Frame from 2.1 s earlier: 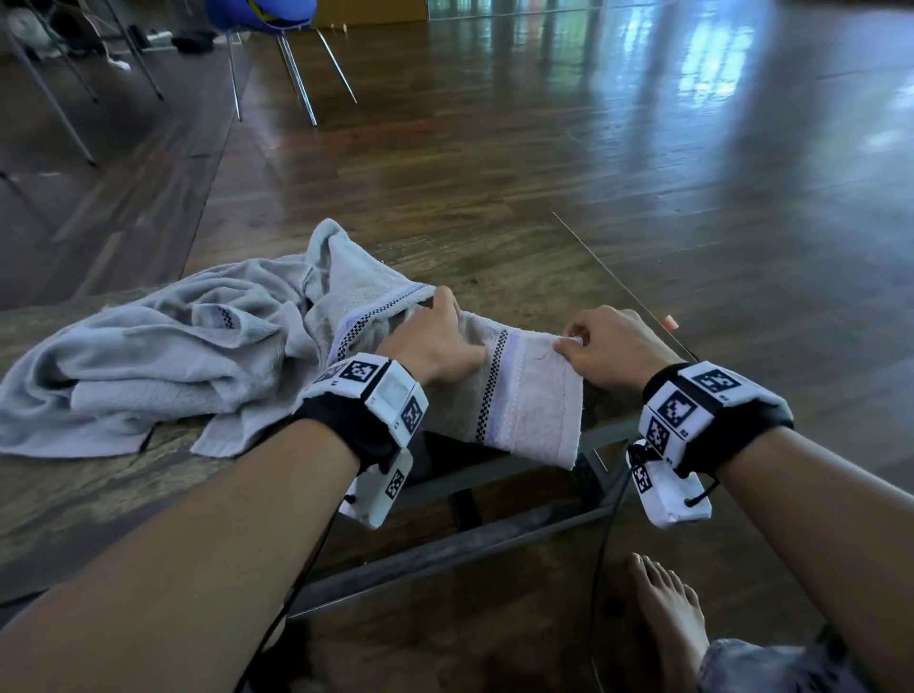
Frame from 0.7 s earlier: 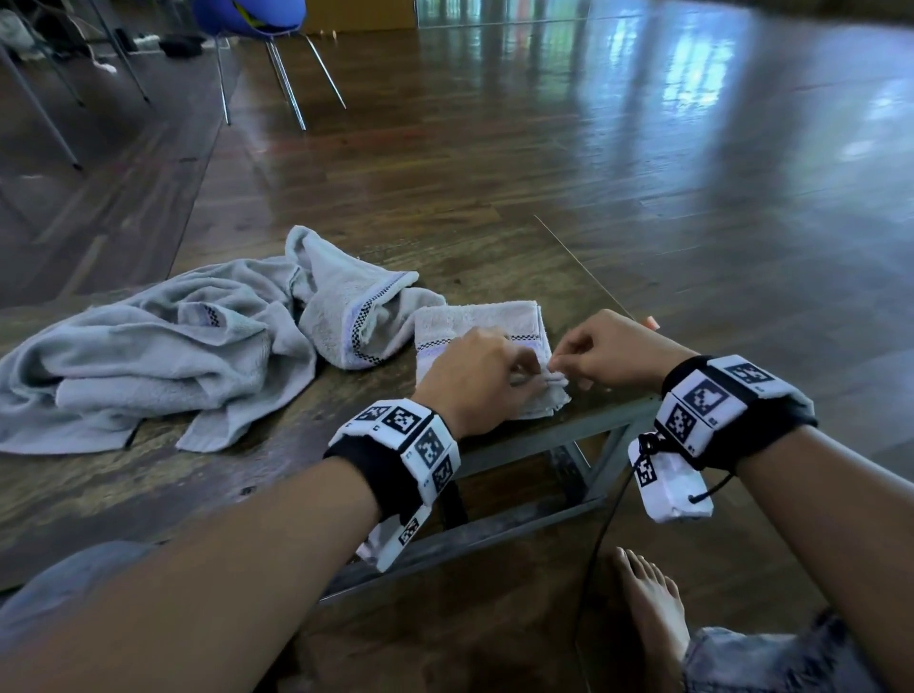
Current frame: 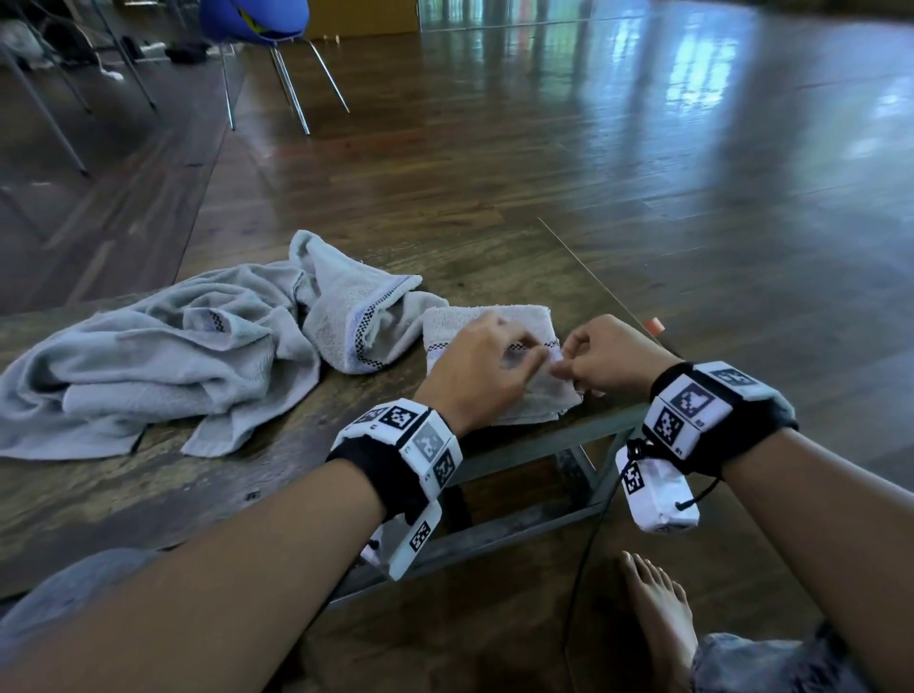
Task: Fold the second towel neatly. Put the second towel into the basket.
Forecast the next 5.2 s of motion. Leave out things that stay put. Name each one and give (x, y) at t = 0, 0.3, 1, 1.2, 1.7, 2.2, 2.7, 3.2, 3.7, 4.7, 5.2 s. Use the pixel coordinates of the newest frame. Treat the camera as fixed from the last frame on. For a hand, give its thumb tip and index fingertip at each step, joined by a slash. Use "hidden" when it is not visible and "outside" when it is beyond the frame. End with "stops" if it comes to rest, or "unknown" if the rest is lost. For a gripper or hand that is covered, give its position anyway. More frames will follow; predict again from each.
light grey towel with checkered stripe: (500, 360) (505, 370) (510, 382) (512, 380) (496, 378) (328, 327) outside outside outside outside hidden
left hand: (547, 349)/(538, 345) (510, 377)/(493, 332) (492, 370)/(475, 327) (497, 366)/(476, 327) (473, 346)/(447, 364) (265, 290)/(255, 280) outside outside outside outside outside
right hand: (549, 367)/(564, 375) (514, 355)/(513, 321) (538, 356)/(569, 323) (538, 356)/(567, 322) (527, 354)/(562, 322) (378, 299)/(421, 262) outside outside outside outside outside

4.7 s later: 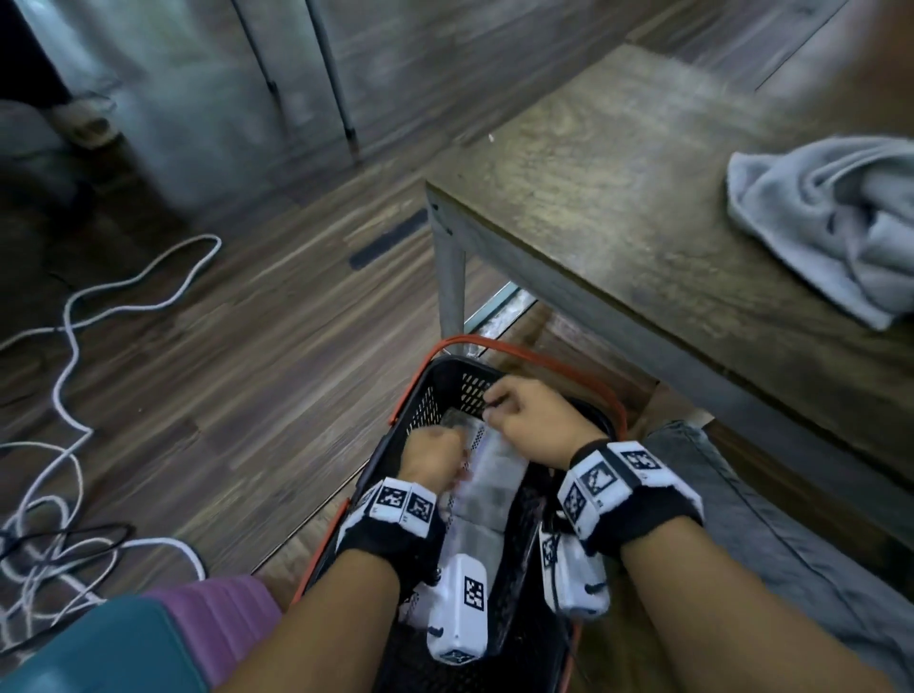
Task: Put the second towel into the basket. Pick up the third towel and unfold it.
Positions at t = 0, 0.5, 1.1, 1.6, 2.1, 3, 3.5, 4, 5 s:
left hand: (458, 441)/(470, 449) outside unknown

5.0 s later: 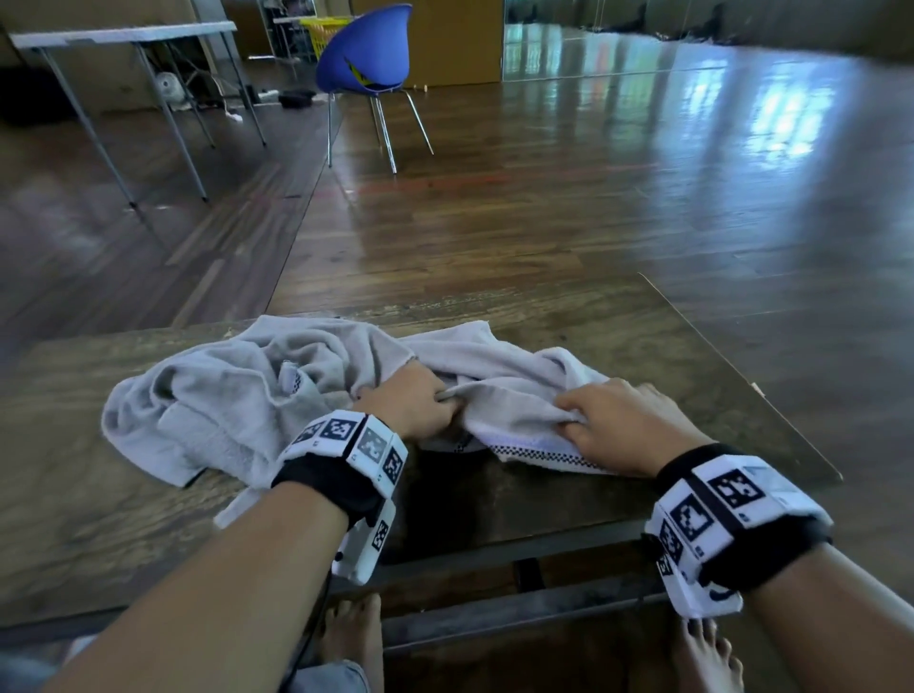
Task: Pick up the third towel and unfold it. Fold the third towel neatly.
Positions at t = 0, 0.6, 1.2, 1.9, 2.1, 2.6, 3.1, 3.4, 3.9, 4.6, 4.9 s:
light grey towel with checkered stripe: (507, 393) (531, 411) (556, 396) (527, 238) (532, 246) (524, 251) (540, 321) (555, 405) (550, 412) (543, 408) (551, 453)
left hand: (455, 397)/(436, 424) (503, 401)/(488, 416) (466, 357)/(438, 378) (428, 222)/(428, 224) (424, 227)/(433, 229) (431, 247)/(435, 270) (416, 351)/(430, 359) (435, 423)/(396, 440) (446, 421)/(425, 431) (427, 388)/(403, 402) (438, 432)/(416, 439)
right hand: (559, 421)/(557, 432) (565, 399)/(546, 400) (611, 330)/(633, 362) (607, 223)/(615, 216) (638, 215)/(631, 210) (624, 229)/(634, 221) (686, 352)/(699, 352) (713, 449)/(719, 451) (656, 416)/(653, 436) (645, 391)/(648, 413) (659, 444)/(683, 467)

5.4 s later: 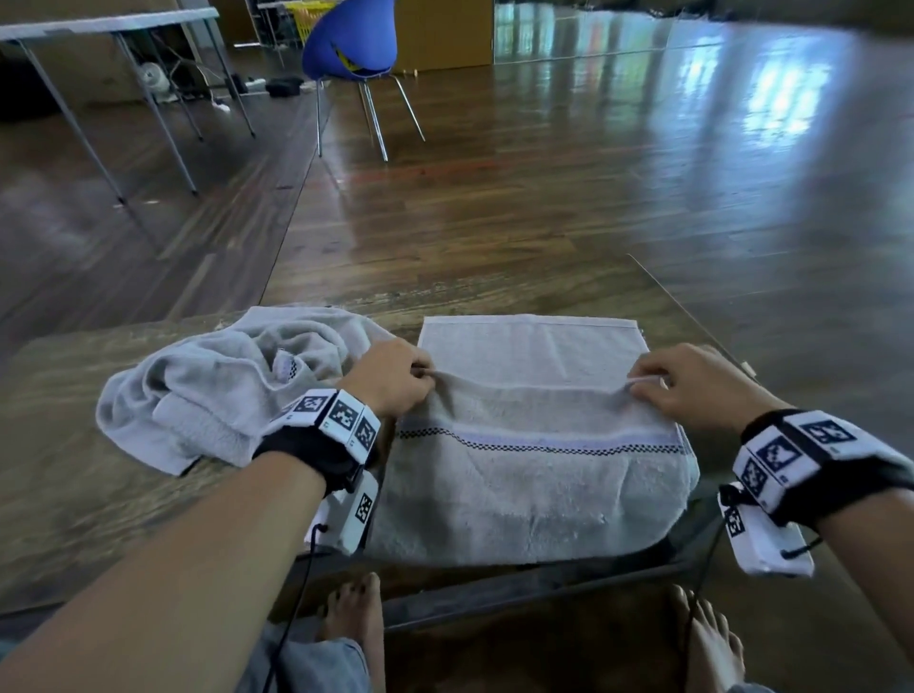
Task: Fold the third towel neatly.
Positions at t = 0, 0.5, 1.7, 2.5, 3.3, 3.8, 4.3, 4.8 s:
light grey towel with checkered stripe: (534, 436) (544, 432) (544, 435) (546, 438) (530, 255) (563, 431) (559, 410) (550, 409)
left hand: (425, 376)/(421, 389) (426, 329)/(416, 350) (453, 369)/(443, 376) (446, 357)/(426, 355) (405, 289)/(397, 281) (424, 438)/(417, 429) (438, 354)/(413, 378) (432, 344)/(436, 359)
right hand: (628, 382)/(627, 395) (653, 340)/(658, 343) (639, 340)/(640, 340) (645, 355)/(637, 362) (707, 295)/(704, 289) (708, 420)/(713, 430) (658, 367)/(654, 354) (621, 379)/(609, 358)

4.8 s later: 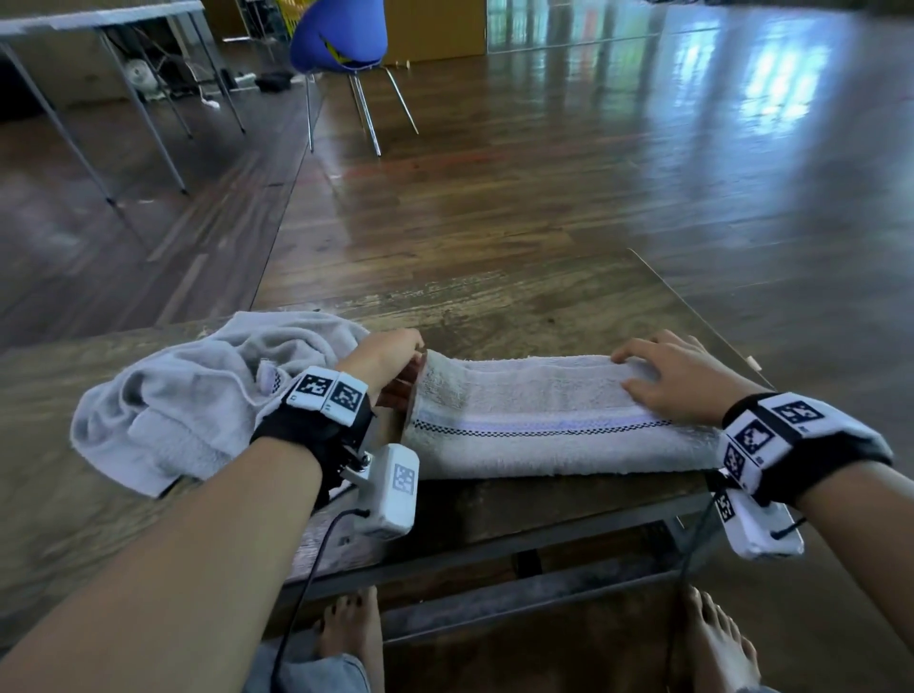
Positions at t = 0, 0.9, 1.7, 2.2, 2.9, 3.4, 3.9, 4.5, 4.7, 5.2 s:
light grey towel with checkered stripe: (550, 416) (557, 414) (549, 410) (557, 278) (537, 383) (529, 400) (518, 401) (562, 401) (564, 400) (576, 418)
left hand: (424, 350)/(428, 366) (440, 373)/(430, 371) (438, 372)/(434, 363) (404, 295)/(402, 277) (430, 414)/(396, 398) (438, 407)/(403, 391) (501, 348)/(491, 298) (543, 453)/(551, 402) (576, 458)/(577, 398) (569, 416)/(564, 375)
right hand: (624, 382)/(611, 360) (638, 380)/(651, 367) (642, 365)/(650, 360) (705, 267)/(715, 253) (670, 415)/(673, 402) (567, 429)/(544, 412) (558, 343)/(547, 362) (615, 388)/(633, 358) (599, 381)/(602, 355) (585, 412)/(570, 374)

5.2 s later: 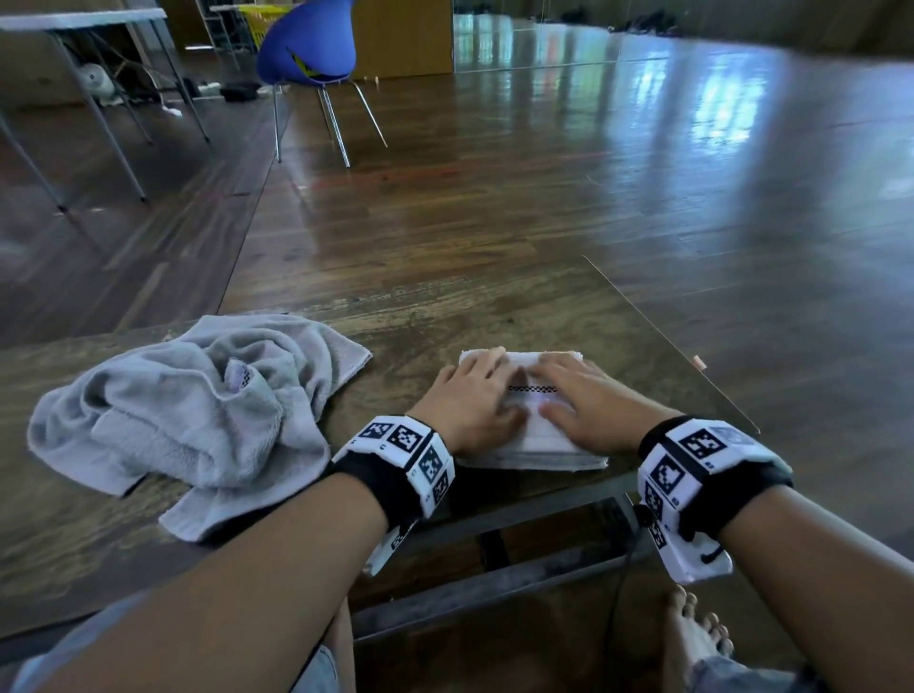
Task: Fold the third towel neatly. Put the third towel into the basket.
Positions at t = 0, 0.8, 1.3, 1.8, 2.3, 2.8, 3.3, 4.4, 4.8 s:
light grey towel with checkered stripe: (531, 407) (527, 409) (525, 408) (512, 368) hidden outside outside outside hidden
left hand: (524, 404)/(521, 369) (509, 403)/(496, 359) (504, 393)/(458, 376) (499, 338)/(482, 316) outside outside outside outside outside
right hand: (538, 401)/(526, 368) (540, 411)/(554, 366) (536, 411)/(549, 365) (535, 298)/(565, 307) outside outside outside outside unknown

